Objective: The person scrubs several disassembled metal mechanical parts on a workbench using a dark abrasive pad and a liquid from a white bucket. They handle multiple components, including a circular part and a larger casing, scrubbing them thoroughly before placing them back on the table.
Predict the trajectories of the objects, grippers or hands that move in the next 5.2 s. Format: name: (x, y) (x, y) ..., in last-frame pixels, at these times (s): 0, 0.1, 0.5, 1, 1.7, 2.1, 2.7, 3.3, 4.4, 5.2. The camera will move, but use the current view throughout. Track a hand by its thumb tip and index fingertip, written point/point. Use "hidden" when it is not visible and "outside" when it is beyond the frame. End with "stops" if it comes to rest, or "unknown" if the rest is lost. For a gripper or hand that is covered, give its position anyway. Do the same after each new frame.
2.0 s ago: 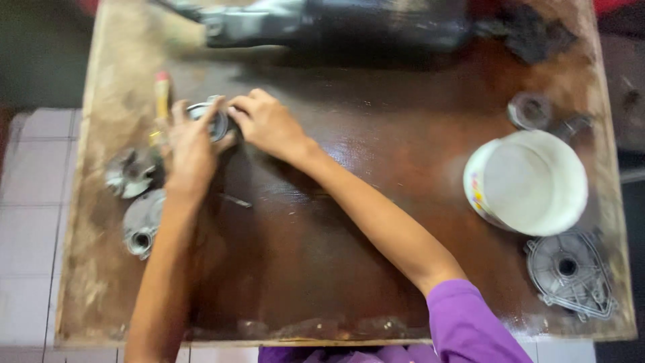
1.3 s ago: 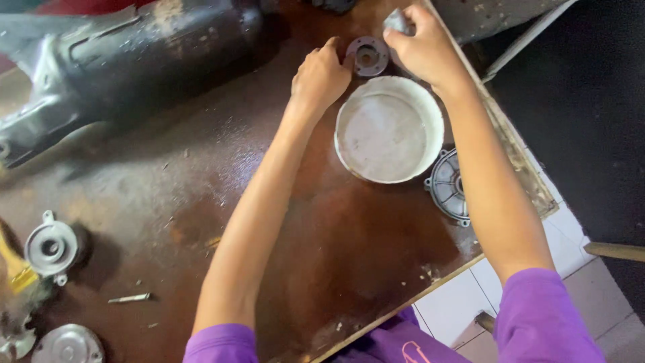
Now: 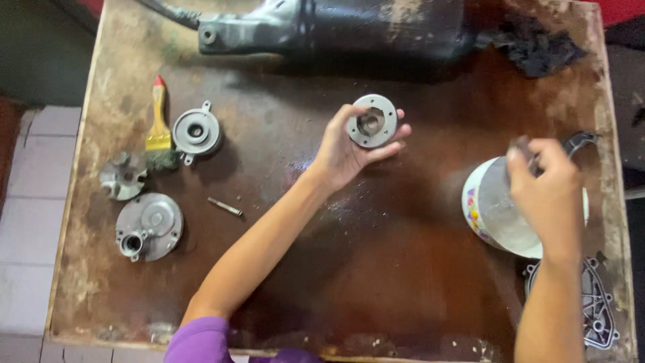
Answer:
round metal ring with bolt holes: (372, 121) (356, 116) (337, 131) (341, 127) (345, 128) (339, 127) (331, 115) (339, 116) (342, 128) (352, 122)
dark abrasive pad: (526, 156) (477, 129) (328, 129) (348, 110) (347, 109) (333, 132) (326, 135) (338, 120) (338, 118) (350, 113)
left hand: (363, 101)/(392, 104) (341, 100)/(367, 92) (311, 110)/(337, 93) (319, 110)/(333, 90) (320, 110)/(339, 90) (310, 107)/(332, 85) (301, 102)/(331, 82) (308, 102)/(337, 83) (328, 122)/(342, 123) (325, 105)/(351, 88)
right hand: (507, 155)/(514, 148) (467, 129)/(470, 119) (330, 134)/(319, 121) (349, 123)/(348, 106) (347, 122)/(343, 107) (346, 144)/(330, 133) (334, 151)/(318, 141) (332, 137)/(346, 128) (340, 139)/(329, 119) (340, 135)/(334, 112)

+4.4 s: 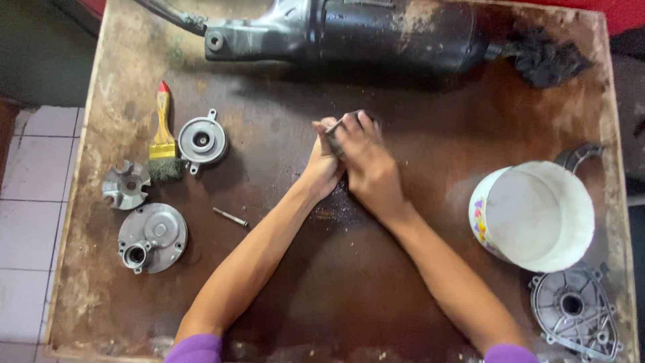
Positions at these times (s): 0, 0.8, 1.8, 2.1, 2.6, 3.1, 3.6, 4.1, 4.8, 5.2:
dark abrasive pad: (348, 128) (360, 124) (366, 126) (344, 137) (334, 149) (344, 134) (357, 125) (355, 122) (364, 120) (339, 136)
left hand: (336, 130)/(349, 131) (334, 115)/(360, 97) (321, 123)/(365, 126) (320, 120)/(361, 131) (321, 112)/(366, 111) (316, 112)/(354, 96) (319, 112)/(358, 104) (323, 114)/(343, 91) (326, 118)/(344, 94) (320, 114)/(347, 88)
right hand: (349, 148)/(340, 129) (349, 146)/(345, 123) (351, 146)/(349, 124) (343, 158)/(337, 136) (339, 166)/(330, 147) (348, 158)/(340, 136) (349, 147)/(347, 126) (351, 151)/(350, 125) (356, 143)/(358, 120) (341, 162)/(334, 140)

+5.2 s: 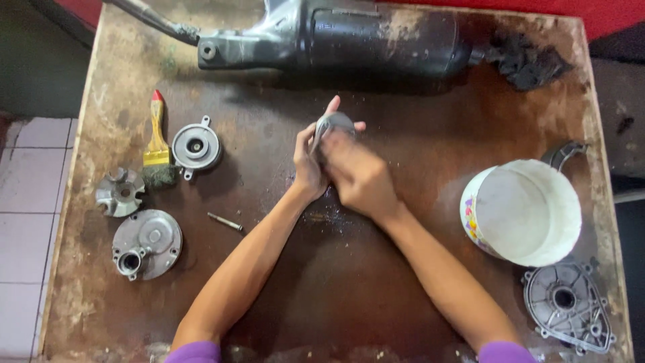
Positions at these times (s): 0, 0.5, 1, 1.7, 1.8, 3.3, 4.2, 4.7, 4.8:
dark abrasive pad: (329, 138) (343, 128) (350, 121) (344, 130) (328, 149) (481, 140) (334, 143) (328, 148) (351, 117)
left hand: (310, 117)/(336, 92) (309, 116)/(336, 97) (301, 116)/(327, 96) (308, 116)/(331, 96) (308, 115)/(330, 94) (329, 117)/(348, 98) (318, 123)/(348, 106) (314, 120)/(344, 103) (319, 123)/(344, 125)
right hand: (331, 163)/(324, 141) (345, 154)/(338, 138) (347, 143)/(344, 122) (344, 151)/(336, 129) (331, 173)/(320, 155) (481, 165)/(483, 149) (337, 167)/(327, 151) (330, 169)/(322, 153) (349, 138)/(350, 119)

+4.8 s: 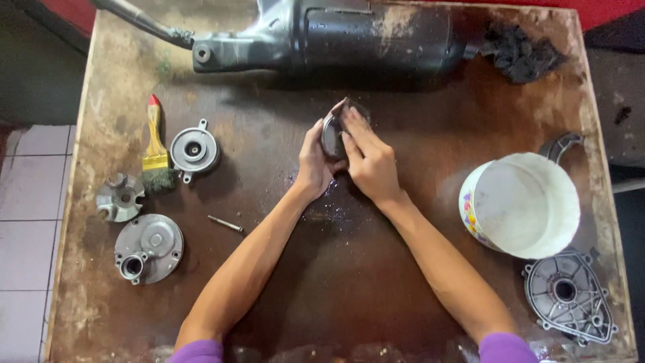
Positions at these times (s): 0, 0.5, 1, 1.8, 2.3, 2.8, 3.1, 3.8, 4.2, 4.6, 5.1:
round metal ring with bolt holes: (340, 132) (328, 132) (338, 136) (333, 130) (338, 134) (335, 134) (332, 132) (330, 127) (336, 124) (296, 159) (223, 184)
dark abrasive pad: (349, 115) (344, 128) (329, 143) (352, 112) (349, 118) (330, 128) (324, 149) (327, 145) (334, 141) (323, 164) (216, 187)
left hand: (317, 123)/(342, 123) (300, 117)/(331, 97) (315, 120)/(339, 97) (312, 114)/(330, 110) (302, 118)/(342, 105) (303, 115)/(335, 98) (303, 113)/(331, 96) (303, 113)/(326, 97) (308, 115)/(327, 114) (266, 160)/(272, 157) (190, 191)/(195, 189)
right hand: (347, 136)/(347, 117) (343, 155)/(332, 140) (330, 164)/(319, 149) (355, 139)/(347, 120) (343, 145)/(339, 132) (336, 161)/(326, 145) (331, 168)/(324, 149) (331, 164)/(333, 139) (335, 161)/(333, 145) (325, 143)/(318, 145) (205, 200)/(212, 179)

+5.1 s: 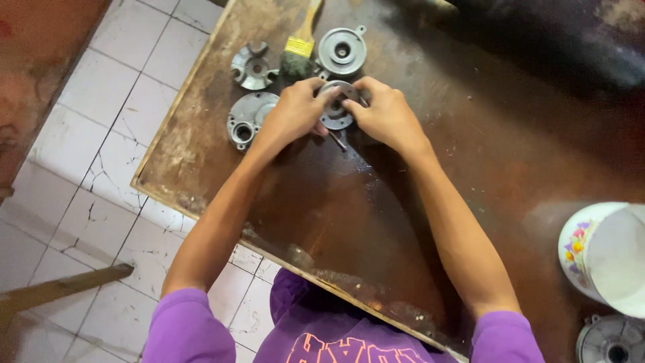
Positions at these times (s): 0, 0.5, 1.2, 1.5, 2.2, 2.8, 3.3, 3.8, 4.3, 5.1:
dark abrasive pad: (359, 99) (446, 141) outside outside (626, 224) (511, 110) (519, 106) (495, 118) (485, 122) (483, 128)
curved brake shoe: outside outside outside outside outside (489, 117) (493, 112) (495, 105) (495, 109) (483, 121)
left hand: (337, 90)/(333, 93) (400, 107)/(396, 84) outside outside outside (499, 79)/(519, 89) (495, 79)/(522, 88) (492, 71)/(516, 76) (502, 69)/(520, 75) (511, 93)/(501, 49)
right hand: (346, 105)/(358, 89) (420, 159)/(438, 114) outside outside (640, 247)/(636, 239) (499, 136)/(499, 115) (491, 135)/(493, 111) (481, 136)/(491, 107) (476, 143)/(487, 114) (488, 139)/(489, 116)

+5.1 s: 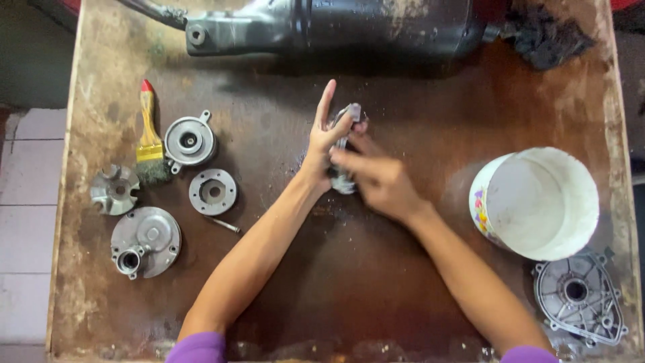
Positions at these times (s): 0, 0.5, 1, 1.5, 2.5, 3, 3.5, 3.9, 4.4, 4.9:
dark abrasive pad: (343, 157) (347, 150) (350, 147) (379, 132) (358, 139) (420, 107) (358, 171) (354, 167) (349, 156) (348, 157)
curved brake shoe: (344, 147) (338, 139) (347, 127) (373, 120) (350, 129) (348, 125) (371, 149) (364, 143) (359, 137) (359, 137)
left hand: (348, 118)/(329, 77) (326, 109)/(331, 83) (341, 110)/(318, 80) (359, 117)/(377, 89) (335, 114)/(363, 90) (327, 102)/(362, 87) (341, 125)/(377, 105) (336, 117)/(373, 97) (326, 114)/(368, 92) (318, 118)/(366, 100)
right hand: (355, 162)/(338, 148) (351, 165)/(337, 147) (354, 159)/(349, 140) (376, 147)/(375, 127) (366, 155)/(358, 129) (416, 122)/(414, 99) (380, 167)/(362, 148) (361, 173)/(353, 155) (360, 162)/(351, 148) (358, 162)/(348, 146)

